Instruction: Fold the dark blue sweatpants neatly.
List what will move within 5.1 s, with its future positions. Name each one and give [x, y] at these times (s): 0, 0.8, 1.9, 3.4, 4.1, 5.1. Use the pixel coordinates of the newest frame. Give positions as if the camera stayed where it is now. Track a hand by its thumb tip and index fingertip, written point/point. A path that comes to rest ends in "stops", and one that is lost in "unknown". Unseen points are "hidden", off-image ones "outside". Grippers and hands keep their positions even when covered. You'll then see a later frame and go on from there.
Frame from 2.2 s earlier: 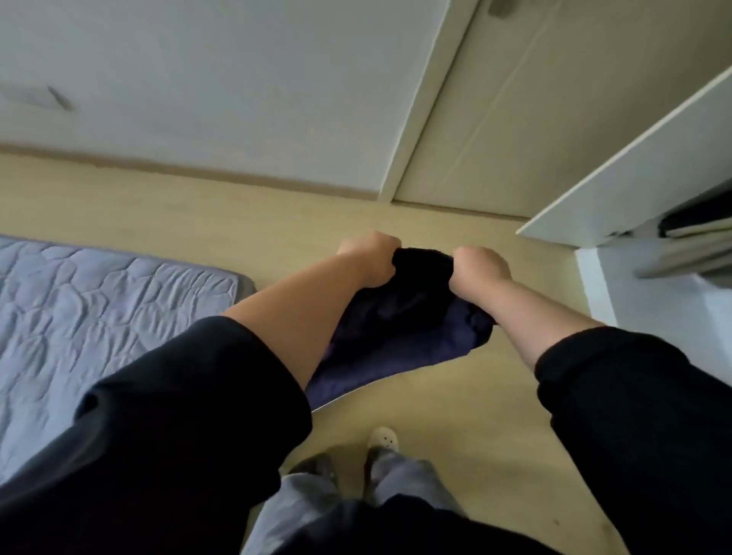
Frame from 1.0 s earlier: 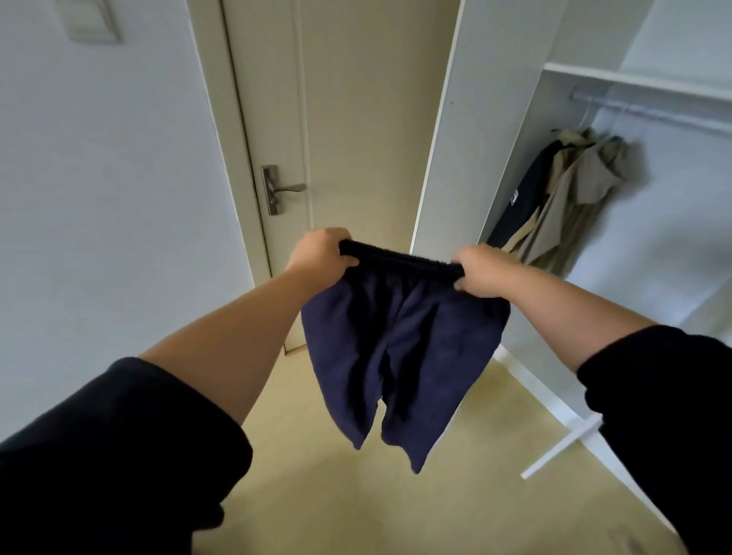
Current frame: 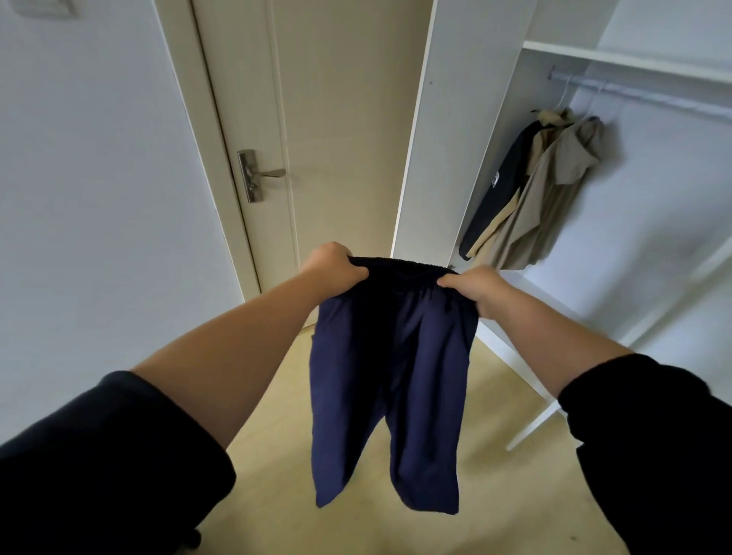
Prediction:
dark blue sweatpants with white stripes: [391, 366] [411, 358] [415, 362] [435, 398] [400, 392] [363, 362]
left hand: [361, 272]/[348, 280] [331, 284]/[342, 277] [400, 272]/[399, 279] [390, 284]/[392, 293] [431, 295]/[418, 272] [322, 301]/[323, 304]
right hand: [433, 285]/[447, 288] [480, 302]/[454, 290] [442, 286]/[452, 264] [469, 309]/[458, 294] [438, 314]/[440, 293] [366, 295]/[379, 328]

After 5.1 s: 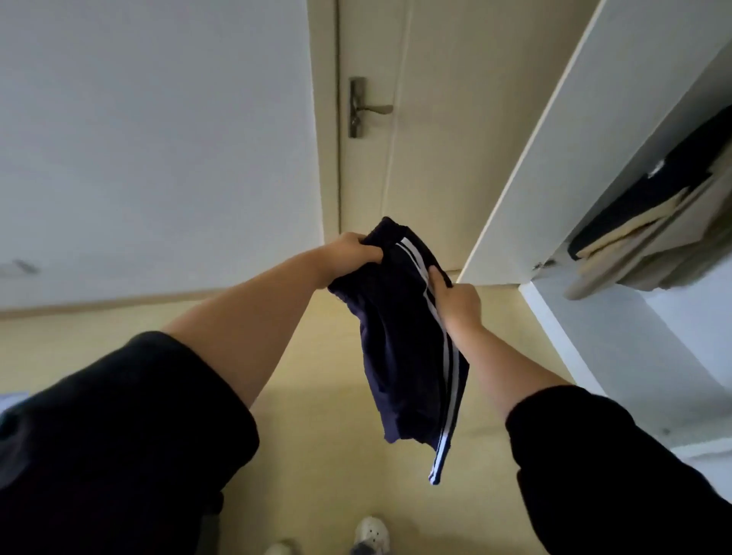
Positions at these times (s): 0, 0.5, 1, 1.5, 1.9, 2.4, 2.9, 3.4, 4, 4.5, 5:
dark blue sweatpants with white stripes: [406, 338] [206, 376] outside outside outside outside outside outside outside outside outside
left hand: [380, 260]/[382, 263] [119, 363]/[124, 366] outside outside outside outside [75, 547]/outside [70, 548]/[68, 552] outside outside [102, 511]/[64, 524]
right hand: [433, 267]/[436, 307] [187, 299]/[229, 317] outside outside outside outside [135, 521]/[123, 506] [112, 520]/[106, 509] [104, 481]/[82, 481] [124, 492]/[124, 493] [93, 450]/[109, 437]

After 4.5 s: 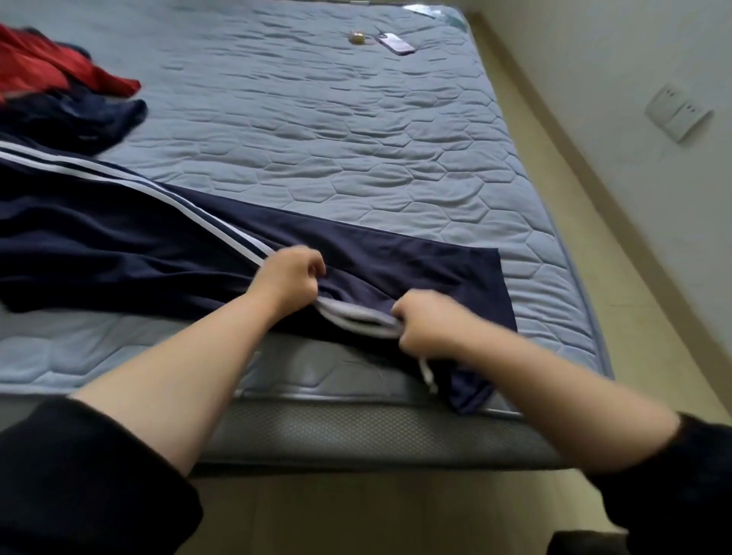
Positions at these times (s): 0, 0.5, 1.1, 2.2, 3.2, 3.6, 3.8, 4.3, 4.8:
dark blue sweatpants with white stripes: [217, 257] [244, 267] [252, 264] [284, 268] [297, 269] [282, 270] [261, 261] [232, 262] [202, 254]
left hand: [302, 270]/[318, 266] [381, 304]/[373, 261] [395, 282]/[376, 301] [430, 310]/[427, 326] [434, 301]/[435, 265] [400, 298]/[405, 268] [342, 285]/[346, 254] [163, 267]/[162, 237] [55, 249]/[38, 220]
right hand: [408, 334]/[406, 334] [471, 270]/[488, 288] [494, 296]/[514, 308] [577, 291]/[593, 284] [473, 287]/[478, 261] [506, 305]/[523, 282] [411, 271]/[430, 245] [269, 262]/[297, 243] [211, 265]/[245, 242]

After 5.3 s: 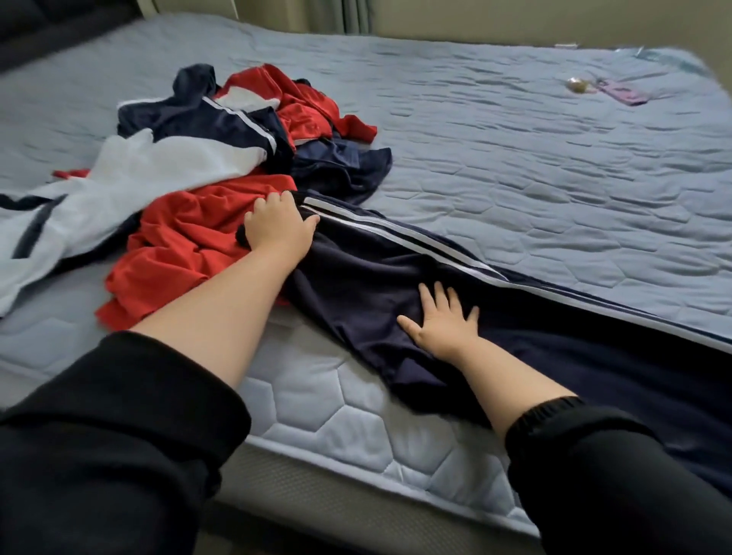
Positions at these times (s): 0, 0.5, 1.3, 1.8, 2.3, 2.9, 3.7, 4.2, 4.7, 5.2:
dark blue sweatpants with white stripes: [492, 326] [484, 319] [598, 375] [568, 363] [550, 370] [542, 365] [557, 380] [583, 369] [634, 385] [682, 413]
left hand: [314, 215]/[284, 198] [305, 207]/[273, 208] [439, 259]/[437, 258] [397, 256]/[385, 228] [447, 308]/[439, 267] [457, 310]/[439, 268] [461, 317]/[444, 271] [402, 282]/[372, 246] [478, 277]/[463, 274] [612, 341]/[595, 304]
right hand: [397, 314]/[422, 280] [396, 316]/[422, 281] [550, 285]/[505, 304] [443, 292]/[446, 276] [530, 262]/[530, 275] [510, 258]/[521, 264] [538, 328]/[553, 296] [464, 334]/[483, 300] [524, 342]/[526, 317] [691, 363]/[643, 373]

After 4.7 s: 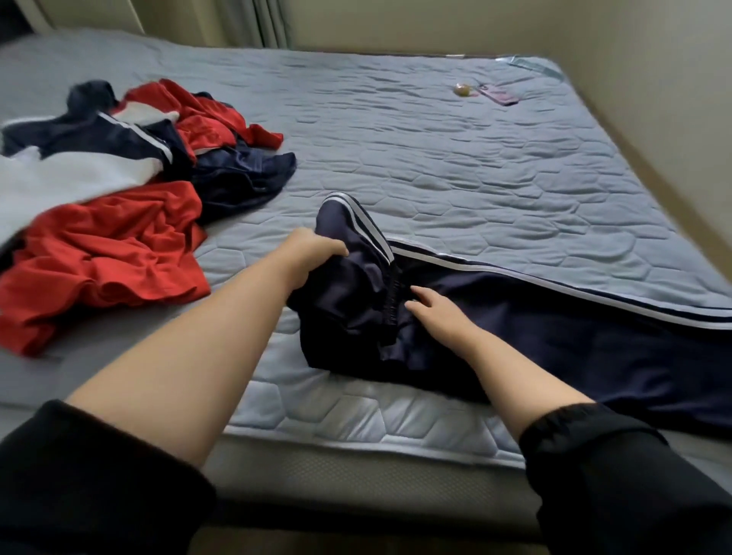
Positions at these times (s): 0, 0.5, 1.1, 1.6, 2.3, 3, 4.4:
dark blue sweatpants with white stripes: [480, 326] [519, 343] [514, 341] [508, 342] [508, 339] [529, 349] [568, 353]
left hand: [350, 254]/[341, 254] [463, 294]/[455, 268] [432, 291]/[401, 277] [434, 311]/[418, 298] [414, 301]/[413, 294] [432, 306]/[424, 301] [534, 351]/[528, 324]
right hand: [403, 306]/[408, 287] [521, 304]/[495, 318] [501, 312]/[496, 324] [508, 260]/[534, 251] [500, 238]/[506, 249] [499, 332]/[522, 307] [584, 325]/[567, 334]

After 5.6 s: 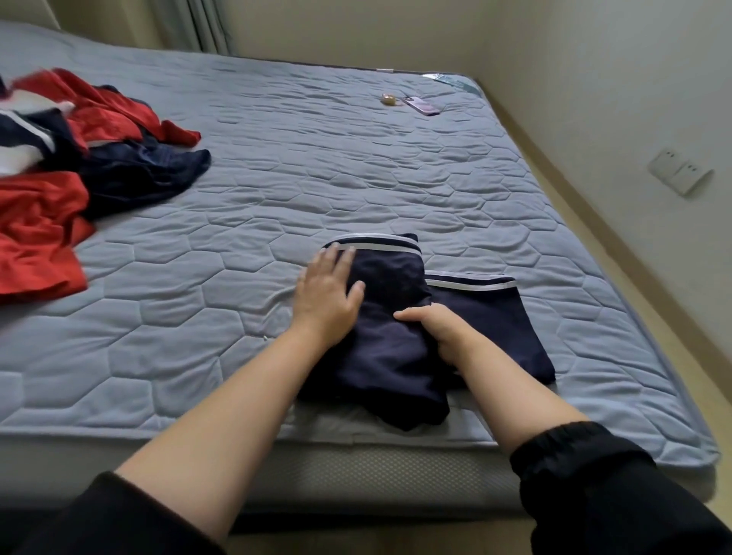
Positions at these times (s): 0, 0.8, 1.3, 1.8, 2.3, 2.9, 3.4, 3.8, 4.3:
dark blue sweatpants with white stripes: [400, 332] [399, 336] [404, 335] [406, 328] [384, 319] [465, 331] [449, 315] [410, 293] [411, 313]
left hand: [360, 281]/[347, 244] [375, 316]/[368, 275] [375, 317]/[370, 278] [352, 299]/[310, 267] [349, 277]/[350, 273] [427, 302]/[431, 287] [402, 307]/[402, 283] [294, 269]/[326, 274] [349, 266]/[345, 268]
right hand: [392, 320]/[388, 314] [400, 248]/[405, 253] [397, 313]/[409, 283] [400, 333]/[422, 304] [383, 316]/[397, 299] [511, 277]/[472, 289] [470, 300]/[463, 294] [404, 298]/[369, 257] [412, 356]/[406, 320]

